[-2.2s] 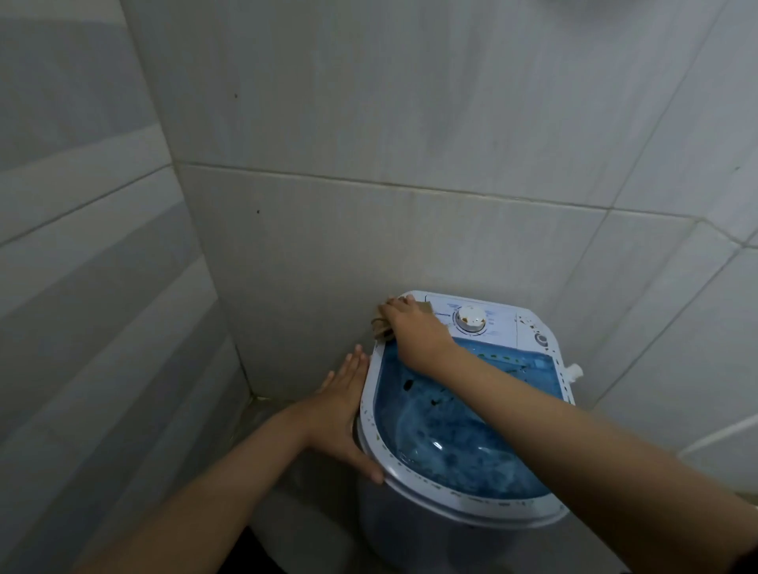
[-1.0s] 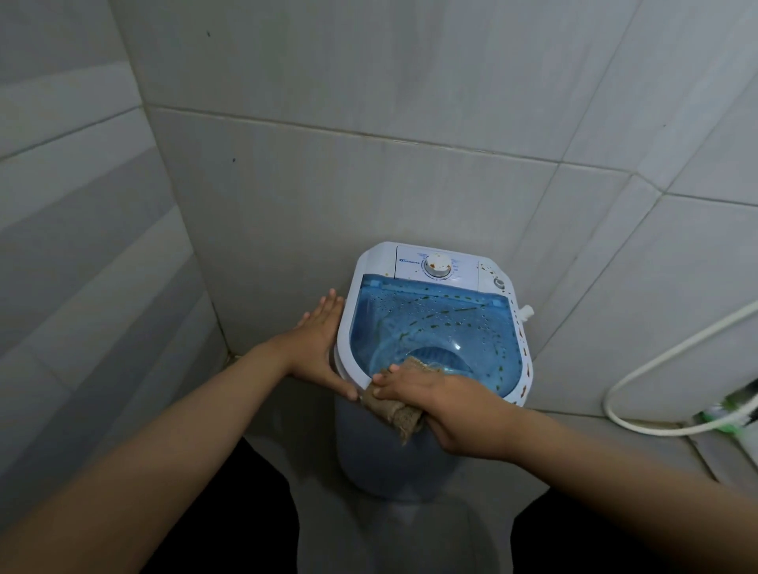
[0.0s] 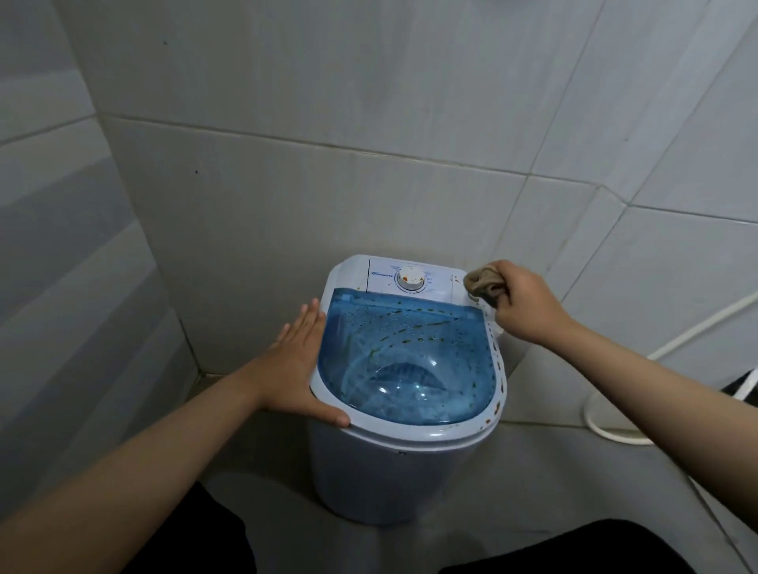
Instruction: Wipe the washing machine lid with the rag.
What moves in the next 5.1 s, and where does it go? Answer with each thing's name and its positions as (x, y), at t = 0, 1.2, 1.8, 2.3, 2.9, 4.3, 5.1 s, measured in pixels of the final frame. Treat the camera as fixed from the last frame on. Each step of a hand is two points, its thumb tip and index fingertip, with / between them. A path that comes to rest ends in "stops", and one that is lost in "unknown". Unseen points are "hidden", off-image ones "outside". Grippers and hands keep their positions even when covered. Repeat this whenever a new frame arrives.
brown rag: (483, 284) (495, 355) (464, 404) (438, 402) (383, 295) (390, 248) (411, 290)
right hand: (503, 298)/(484, 277) (505, 374)/(489, 334) (492, 438)/(493, 387) (429, 436)/(431, 391) (405, 312)/(394, 299) (411, 256)/(391, 244) (437, 304)/(413, 282)

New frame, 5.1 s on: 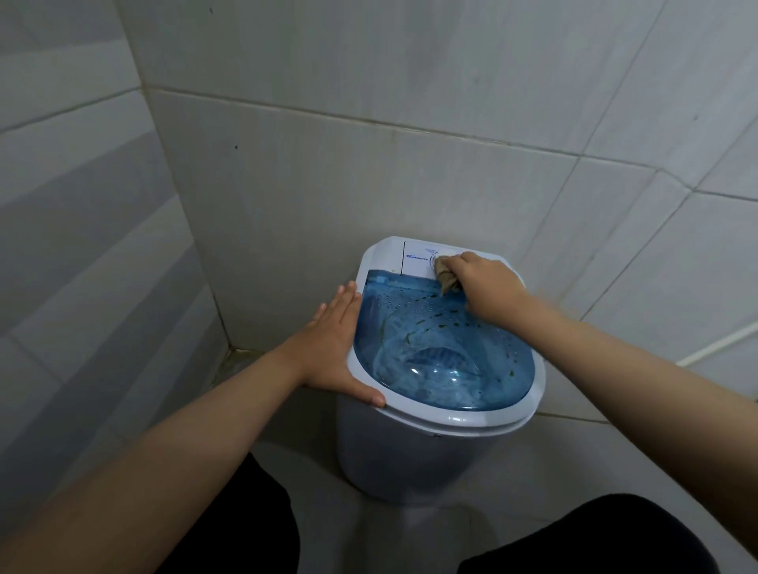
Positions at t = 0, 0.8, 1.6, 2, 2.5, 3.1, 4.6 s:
brown rag: (448, 275) (390, 279) (479, 290) (485, 252) (493, 291) (499, 360) (469, 341)
right hand: (474, 289)/(450, 266) (413, 283)/(391, 265) (507, 302)/(471, 284) (502, 266)/(486, 244) (516, 309)/(483, 274) (521, 377)/(495, 333) (496, 360)/(460, 316)

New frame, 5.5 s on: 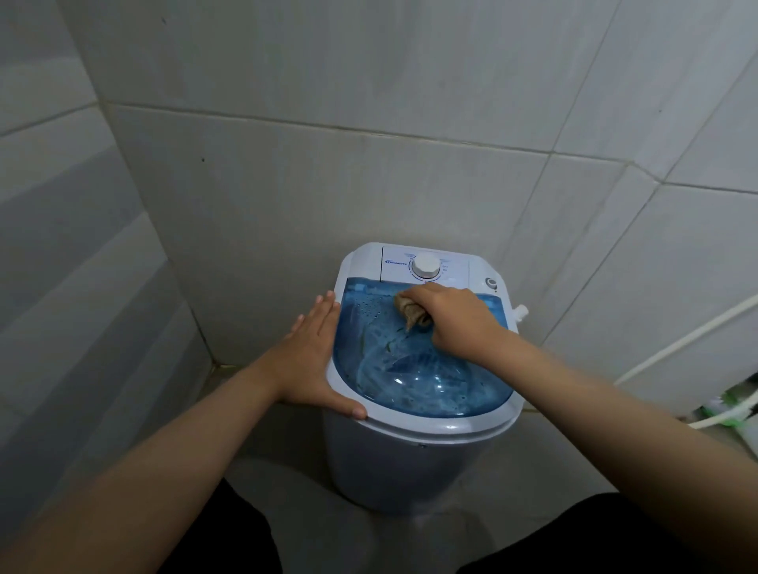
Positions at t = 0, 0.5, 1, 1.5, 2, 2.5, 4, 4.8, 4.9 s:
brown rag: (412, 311) (442, 359) (368, 289) (410, 353) (360, 273) (358, 330) (411, 399) (447, 347) (425, 351)
right hand: (438, 323)/(401, 293) (473, 363)/(428, 353) (393, 293)/(362, 277) (441, 355)/(389, 331) (386, 281)/(356, 268) (384, 334)/(342, 304) (423, 394)/(373, 392) (478, 338)/(423, 336) (455, 343)/(400, 337)

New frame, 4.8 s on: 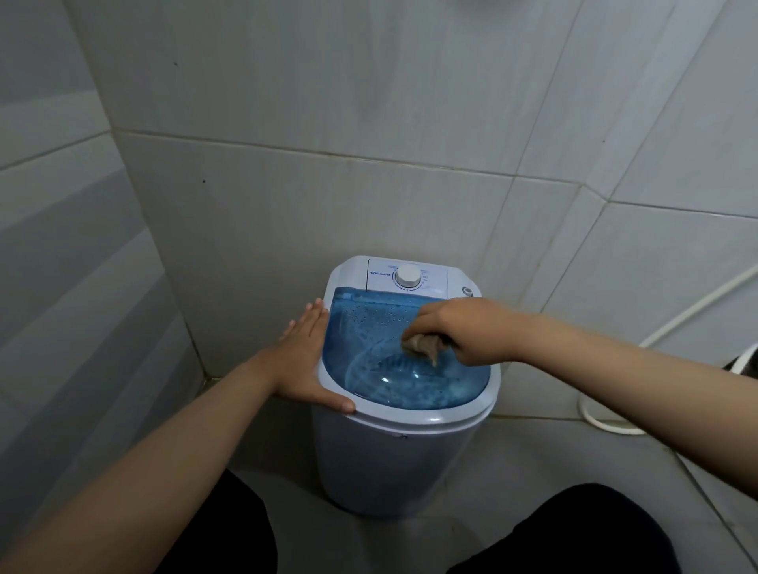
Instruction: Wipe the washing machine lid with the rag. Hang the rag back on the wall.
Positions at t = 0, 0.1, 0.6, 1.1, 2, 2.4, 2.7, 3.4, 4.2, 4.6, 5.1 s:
brown rag: (425, 346) (406, 350) (436, 375) (455, 321) (383, 372) (434, 295) (430, 273) outside hidden hidden outside
left hand: (356, 407)/(334, 302) (356, 407)/(333, 302) (356, 407)/(329, 305) (354, 408)/(329, 304) (361, 409)/(334, 301) (420, 299)/(410, 295) (422, 265)/(418, 262) outside unknown
right hand: (452, 337)/(403, 336) (433, 342)/(383, 338) (455, 370)/(411, 363) (477, 331)/(446, 317) (387, 387)/(384, 376) (435, 284)/(436, 272) (438, 263)/(437, 258) outside unknown

